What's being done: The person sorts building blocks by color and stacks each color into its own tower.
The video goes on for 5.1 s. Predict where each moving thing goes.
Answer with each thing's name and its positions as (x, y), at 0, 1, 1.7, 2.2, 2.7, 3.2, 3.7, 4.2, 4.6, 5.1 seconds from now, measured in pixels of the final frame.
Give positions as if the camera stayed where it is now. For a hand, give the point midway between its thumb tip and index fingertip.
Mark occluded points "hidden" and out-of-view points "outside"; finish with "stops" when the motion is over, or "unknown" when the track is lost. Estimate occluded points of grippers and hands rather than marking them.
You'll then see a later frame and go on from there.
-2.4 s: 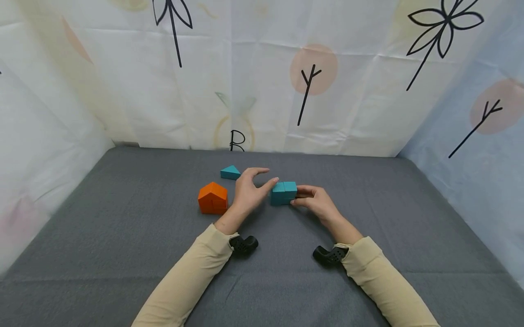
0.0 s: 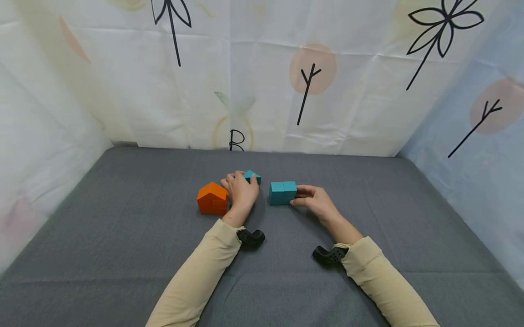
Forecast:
teal triangular block: (251, 177) (258, 182) (263, 177) (273, 171) (281, 175) (284, 179) stops
left hand: (247, 174) (257, 179) (262, 174) (272, 169) (280, 173) (285, 178) stops

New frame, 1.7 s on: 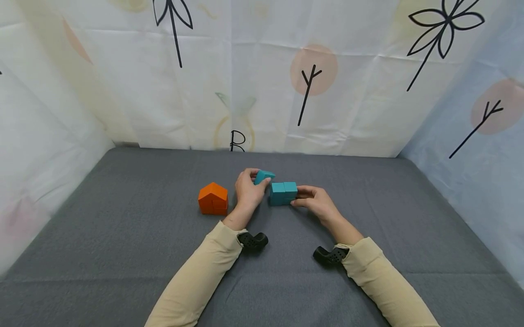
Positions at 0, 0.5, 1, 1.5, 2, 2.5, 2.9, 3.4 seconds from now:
teal triangular block: (264, 177) (274, 172) (282, 175) (284, 180) stops
left hand: (263, 175) (272, 169) (281, 174) (286, 179) stops

